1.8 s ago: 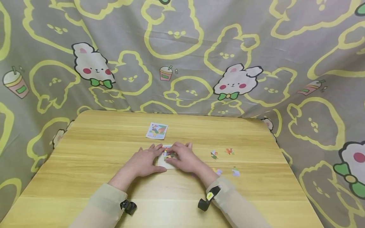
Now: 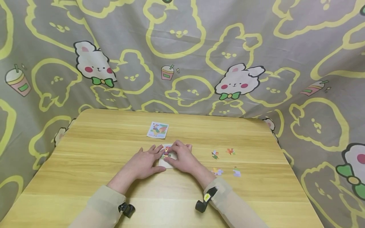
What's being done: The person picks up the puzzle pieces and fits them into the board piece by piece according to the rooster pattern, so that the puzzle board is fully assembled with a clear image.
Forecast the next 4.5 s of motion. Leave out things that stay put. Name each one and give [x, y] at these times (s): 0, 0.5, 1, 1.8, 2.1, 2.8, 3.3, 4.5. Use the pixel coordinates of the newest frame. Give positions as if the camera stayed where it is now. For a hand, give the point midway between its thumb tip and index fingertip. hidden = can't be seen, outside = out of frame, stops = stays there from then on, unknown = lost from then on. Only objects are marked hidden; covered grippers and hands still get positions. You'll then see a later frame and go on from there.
right hand: [165, 157] [165, 157] [169, 155] [204, 152] [210, 153] [214, 155] [215, 155] [211, 153]

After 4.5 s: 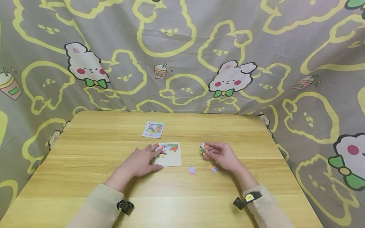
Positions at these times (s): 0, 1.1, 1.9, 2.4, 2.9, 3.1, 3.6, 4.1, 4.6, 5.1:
green rooster wing puzzle piece: [204, 149] [186, 149] [172, 153] [168, 153] stops
right hand: [206, 150] [187, 150] [173, 152] [169, 153] [168, 153] [167, 153] [166, 153] [171, 151] [178, 151] [194, 151]

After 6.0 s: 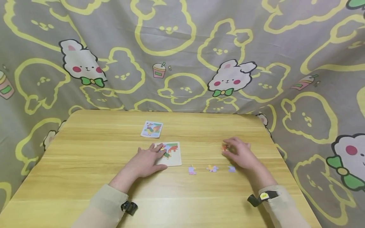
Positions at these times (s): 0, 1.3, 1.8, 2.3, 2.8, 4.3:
orange rooster tail puzzle piece: [225, 148] [224, 150] [221, 149] [216, 146] [209, 146] [176, 152]
right hand: [224, 147] [223, 151] [221, 150] [216, 146] [208, 148] [175, 153]

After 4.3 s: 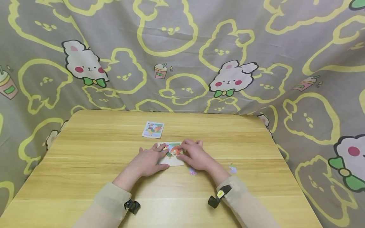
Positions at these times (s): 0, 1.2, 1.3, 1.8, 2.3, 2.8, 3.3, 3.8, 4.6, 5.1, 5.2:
right hand: [176, 153] [176, 153] [177, 153] [177, 154] [177, 154] [181, 155] [190, 165] [193, 173] [192, 174] [191, 172] [191, 170]

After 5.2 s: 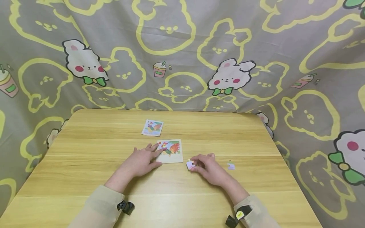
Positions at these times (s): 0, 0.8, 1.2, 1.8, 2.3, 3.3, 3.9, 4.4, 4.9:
lavender corner puzzle piece: [190, 165] [184, 154] [178, 154] [170, 155] [164, 156] [162, 158] stops
right hand: [190, 167] [186, 156] [180, 155] [171, 158] [165, 159] [162, 159] stops

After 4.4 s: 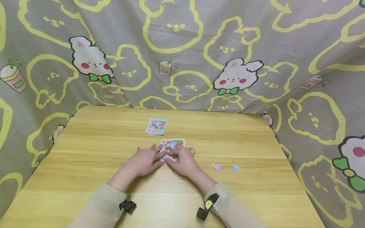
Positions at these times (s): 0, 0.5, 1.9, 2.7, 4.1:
right hand: [165, 158] [166, 158] [206, 162] [216, 168] [214, 169]

